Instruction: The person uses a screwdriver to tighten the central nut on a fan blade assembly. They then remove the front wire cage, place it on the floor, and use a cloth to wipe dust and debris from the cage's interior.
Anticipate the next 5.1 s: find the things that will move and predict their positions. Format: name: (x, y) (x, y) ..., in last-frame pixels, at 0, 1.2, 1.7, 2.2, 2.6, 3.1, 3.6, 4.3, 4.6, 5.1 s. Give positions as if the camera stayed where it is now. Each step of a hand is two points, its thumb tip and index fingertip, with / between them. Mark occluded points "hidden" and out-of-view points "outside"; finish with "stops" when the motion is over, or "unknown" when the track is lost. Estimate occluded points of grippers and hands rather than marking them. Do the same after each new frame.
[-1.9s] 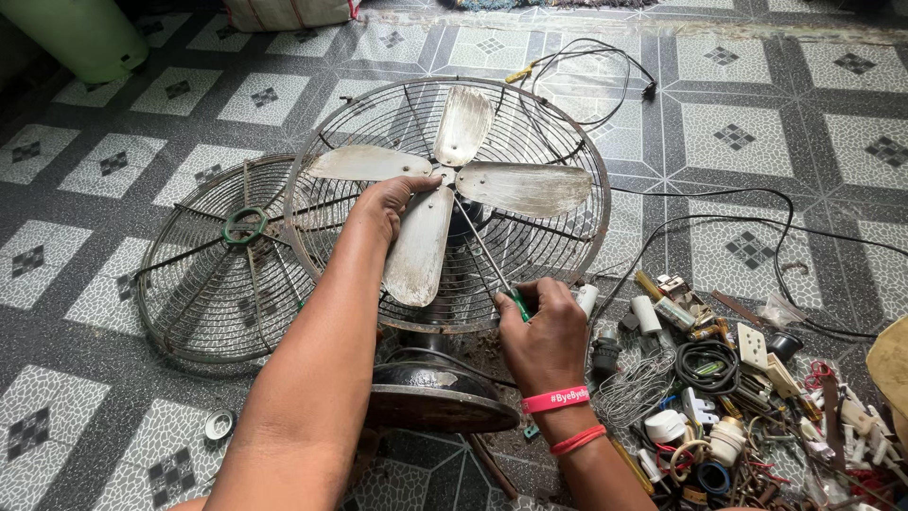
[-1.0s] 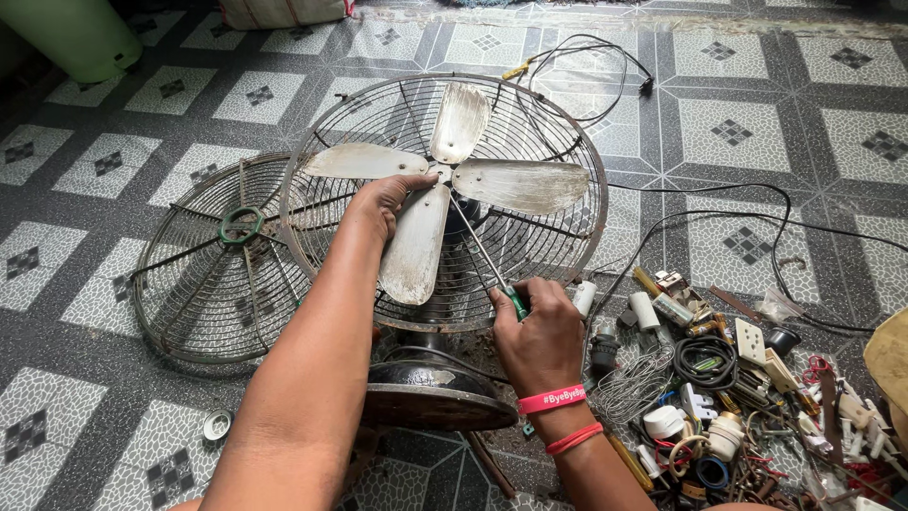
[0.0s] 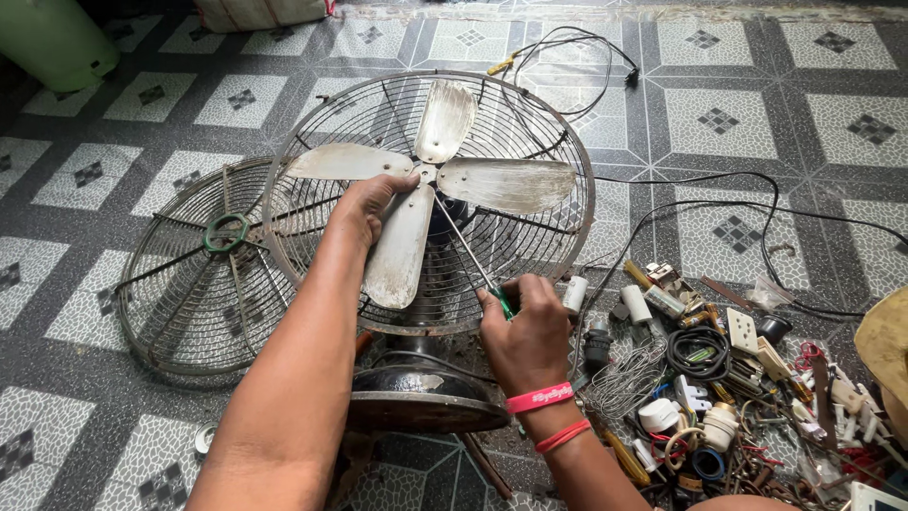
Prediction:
right hand: (484, 292)/(506, 298) (484, 292)/(502, 292) (484, 288)/(501, 298) (487, 286)/(501, 293) (484, 286)/(503, 293) (486, 282)/(504, 285) (489, 283)/(516, 286) (485, 284)/(507, 285) (488, 280)/(503, 292) (495, 275)/(507, 296)

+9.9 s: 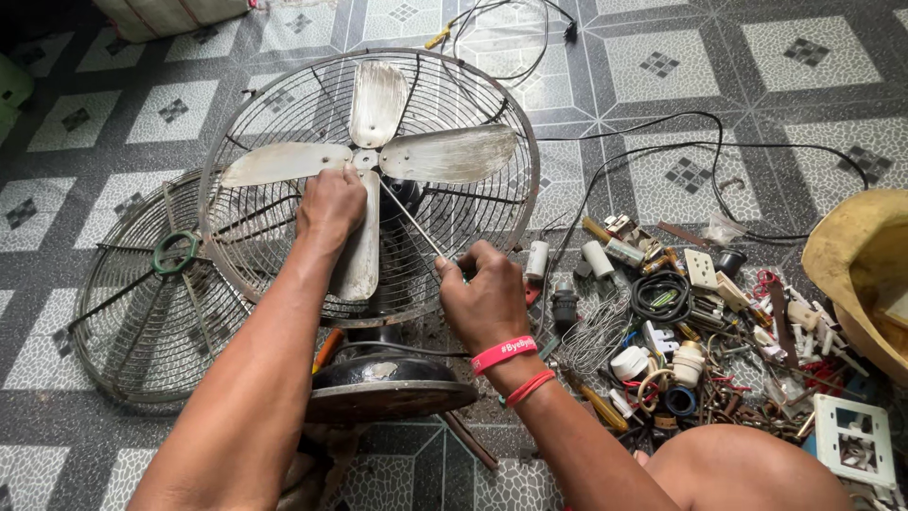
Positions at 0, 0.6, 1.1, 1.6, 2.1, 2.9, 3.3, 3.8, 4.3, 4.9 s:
long green-handled screwdriver: (436, 248) (432, 246) (437, 243) (437, 247) (430, 249) (438, 246) (407, 255) (342, 250) (200, 256) (168, 267)
left hand: (350, 164)/(345, 189) (352, 170)/(353, 205) (361, 165)/(345, 187) (393, 202)/(341, 185) (394, 203)/(348, 186) (392, 198)/(348, 183) (325, 259)/(299, 236) (324, 241)/(328, 245) (275, 252)/(294, 251) (262, 256)/(287, 251)
right hand: (442, 261)/(460, 277) (443, 257)/(459, 277) (455, 256)/(477, 267) (465, 266)/(482, 266) (463, 266)/(481, 269) (471, 260)/(488, 262) (470, 265)/(477, 271) (408, 285)/(407, 264) (434, 241)/(443, 238) (444, 234)/(463, 194)

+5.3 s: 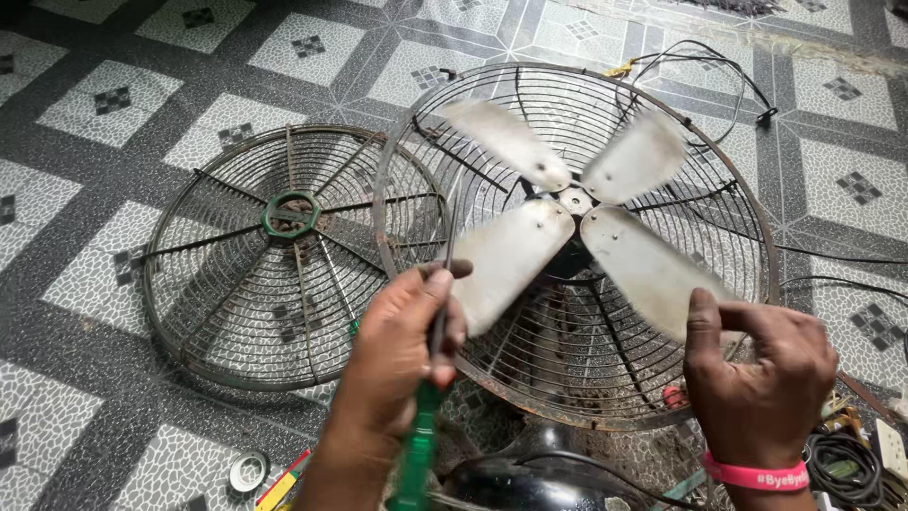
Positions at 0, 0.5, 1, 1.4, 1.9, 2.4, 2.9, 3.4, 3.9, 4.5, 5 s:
long green-handled screwdriver: (434, 348) (342, 387) (297, 423) stops
left hand: (439, 269)/(471, 270) (350, 341)/(347, 353) (297, 316)/(264, 323) (408, 285)/(378, 241) (397, 284)/(389, 238) (394, 282)/(392, 246) (394, 282)/(391, 246) (394, 280)/(390, 247) (393, 283)/(390, 248) (390, 278)/(401, 252) (391, 274)/(397, 244)
right hand: (688, 310)/(718, 309) (648, 315)/(670, 296) (624, 343)/(661, 302) (675, 320)/(709, 277) (682, 316)/(649, 341) (681, 313)/(698, 290) (634, 338)/(695, 281) (667, 317)/(726, 264) (746, 290)/(755, 292) (780, 314)/(751, 308) (790, 317)/(765, 304)

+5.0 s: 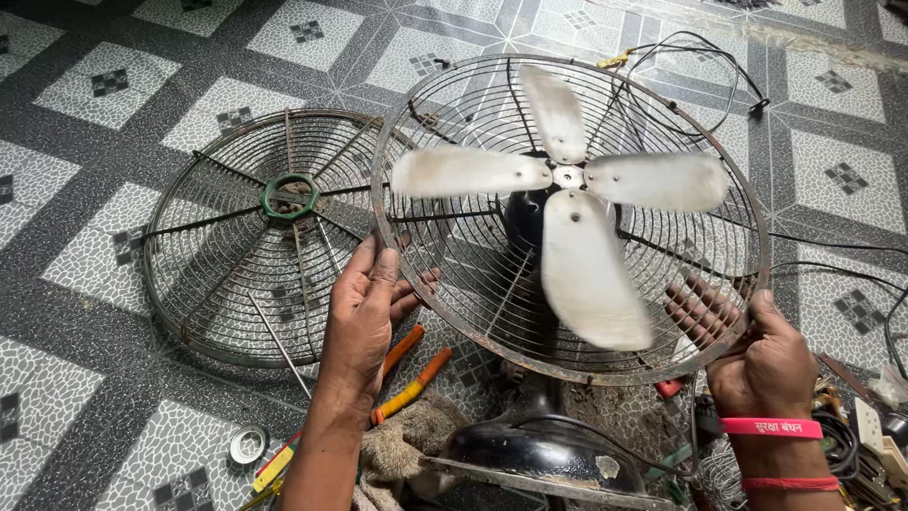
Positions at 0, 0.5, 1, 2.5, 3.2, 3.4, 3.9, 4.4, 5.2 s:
metal table fan: (566, 231) (563, 233) (567, 232) (580, 210) (591, 205) (598, 205) (594, 209) (573, 247) (582, 251)
left hand: (389, 253)/(394, 226) (387, 255)/(396, 226) (391, 272)/(432, 266) (558, 358)/(535, 321) (572, 351)/(546, 312) (572, 350)/(544, 310) (558, 358)/(543, 328) (530, 406)/(507, 380) (531, 420)/(517, 390)
right hand: (767, 299)/(744, 287) (754, 304)/(732, 294) (766, 295)/(686, 287) (759, 274)/(704, 252) (753, 284)/(712, 279) (739, 283)/(712, 283) (704, 301)/(696, 303) (697, 354)/(699, 331) (702, 365)/(690, 363)

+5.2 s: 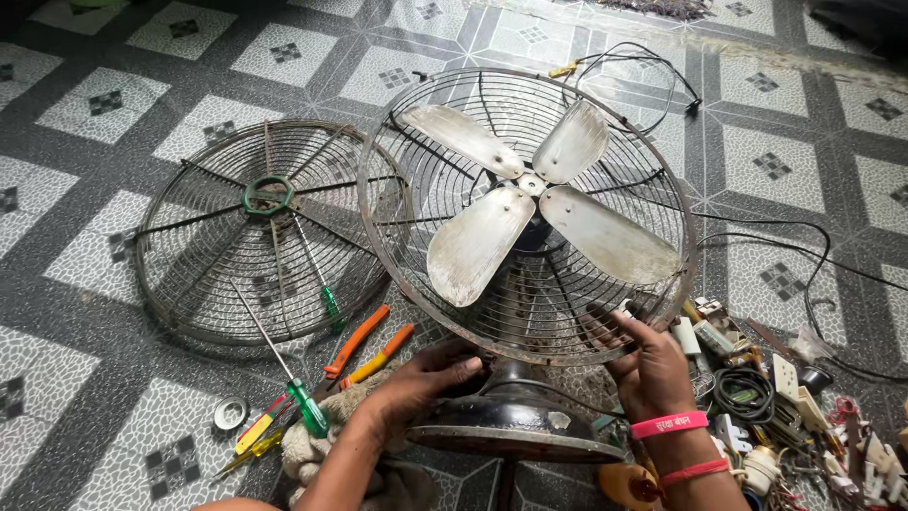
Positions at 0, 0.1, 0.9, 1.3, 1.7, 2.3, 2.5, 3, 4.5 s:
metal table fan: (528, 230) (530, 231) (550, 231) (557, 235) stops
round wire fan cage with green hub: (274, 226) (274, 226) (274, 226) (274, 226) (274, 226) (274, 226) (274, 226) (274, 226) (319, 253)
left hand: (476, 363)/(473, 350) (475, 359)/(476, 346) (470, 355)/(477, 363) (470, 363)/(476, 366) (461, 347)/(465, 368) (406, 316)/(397, 297) (327, 329)/(290, 311) (333, 337)/(336, 330) (312, 380)/(338, 370)
right hand: (622, 314)/(614, 315) (633, 315)/(625, 315) (630, 337)/(629, 332) (621, 344)/(619, 334) (625, 341)/(621, 341) (647, 312)/(634, 327) (487, 382)/(494, 393) (338, 386)/(343, 364) (315, 370)/(303, 321)

